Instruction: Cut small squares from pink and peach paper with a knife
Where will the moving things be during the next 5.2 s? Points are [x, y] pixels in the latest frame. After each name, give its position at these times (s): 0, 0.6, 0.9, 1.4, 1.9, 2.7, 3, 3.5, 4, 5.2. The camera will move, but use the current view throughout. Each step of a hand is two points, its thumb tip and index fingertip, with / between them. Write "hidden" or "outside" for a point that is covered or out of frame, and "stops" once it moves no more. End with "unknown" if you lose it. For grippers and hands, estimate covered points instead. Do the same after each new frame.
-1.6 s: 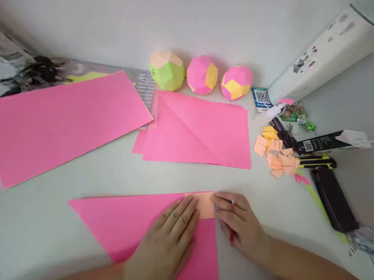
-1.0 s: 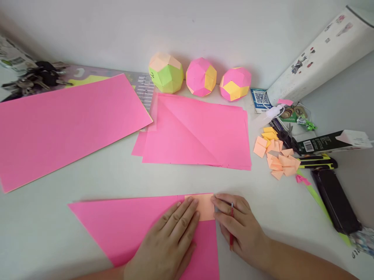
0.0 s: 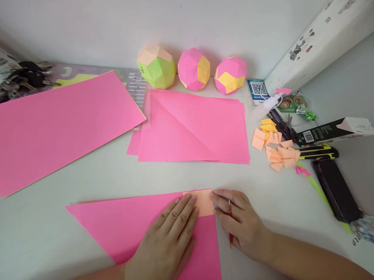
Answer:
left hand: [194, 233]/[201, 211] [193, 232]/[199, 212] [192, 235]/[194, 217] [187, 231]/[190, 220] [187, 232]/[192, 219] [182, 235]/[190, 220] [181, 235]/[190, 218] [181, 236]/[192, 222] [180, 235]/[190, 223] [177, 233]/[189, 223]

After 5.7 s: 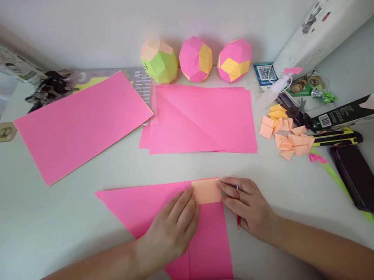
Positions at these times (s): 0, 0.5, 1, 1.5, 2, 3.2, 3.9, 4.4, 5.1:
small peach paper rectangle: [206, 191] [206, 191] [208, 190] [213, 186] [211, 190] [211, 195] [211, 196] [213, 188] [204, 184]
thin red pen refill: [238, 208] [239, 209] [238, 208] [225, 195] [210, 184] [207, 185] [207, 186] [217, 168] [227, 178]
left hand: [189, 216]/[199, 206] [188, 214]/[201, 202] [199, 220]/[204, 202] [203, 222]/[207, 202] [205, 224]/[209, 198] [204, 226]/[208, 201] [204, 224]/[208, 200] [205, 225]/[208, 204] [199, 210]/[201, 194]
right hand: [234, 201]/[222, 205] [235, 202]/[225, 207] [235, 197]/[222, 203] [221, 177]/[199, 179] [194, 179]/[195, 184] [191, 180]/[192, 187] [190, 181]/[192, 187] [204, 159]/[202, 162] [214, 184]/[210, 172]

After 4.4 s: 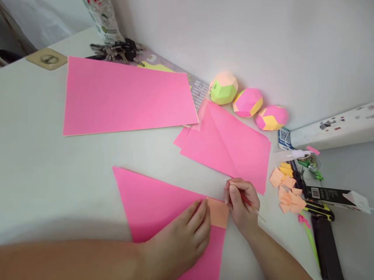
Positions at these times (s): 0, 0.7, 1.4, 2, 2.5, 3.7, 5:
pink trapezoid paper sheet: [179, 229] [179, 229] [184, 229] [192, 183] [190, 192] stops
small peach paper rectangle: [217, 213] [218, 207] [223, 213] [249, 222] [224, 235] [207, 248] [209, 250]
thin red pen refill: [246, 200] [240, 210] [243, 217] [274, 234] [253, 244] [235, 263] [238, 260]
left hand: [200, 249]/[209, 227] [207, 231]/[210, 215] [182, 207]/[188, 182] [184, 159]/[191, 150] [187, 229]/[203, 200] [192, 248]/[202, 243] [192, 255]/[199, 250]
right hand: [235, 186]/[232, 188] [225, 210]/[228, 198] [230, 214]/[232, 207] [259, 229]/[260, 216] [236, 238]/[236, 232] [229, 251]/[217, 263] [224, 249]/[222, 248]

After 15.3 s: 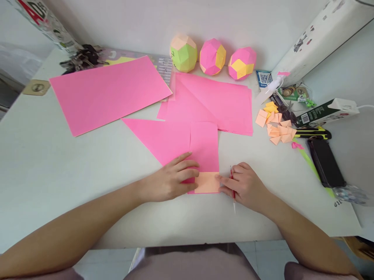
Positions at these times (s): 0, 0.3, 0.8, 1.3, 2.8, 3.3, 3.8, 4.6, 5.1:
thin red pen refill: [233, 191] [234, 190] [230, 210] [212, 203] [213, 205] [214, 205] [228, 180] [219, 177] [220, 177]
left hand: [193, 184]/[196, 188] [192, 188]/[192, 195] [186, 190]/[189, 194] [188, 187]/[190, 193] [188, 185]/[188, 193] [188, 186]/[188, 193] [187, 185]/[190, 192] [171, 136]/[171, 121] [174, 134]/[169, 122]
right hand: [220, 183]/[219, 180] [221, 184]/[217, 179] [230, 203]/[199, 192] [198, 195]/[196, 200] [200, 194]/[200, 202] [200, 195]/[200, 202] [212, 173]/[213, 176] [221, 177]/[212, 171] [214, 182]/[211, 171]

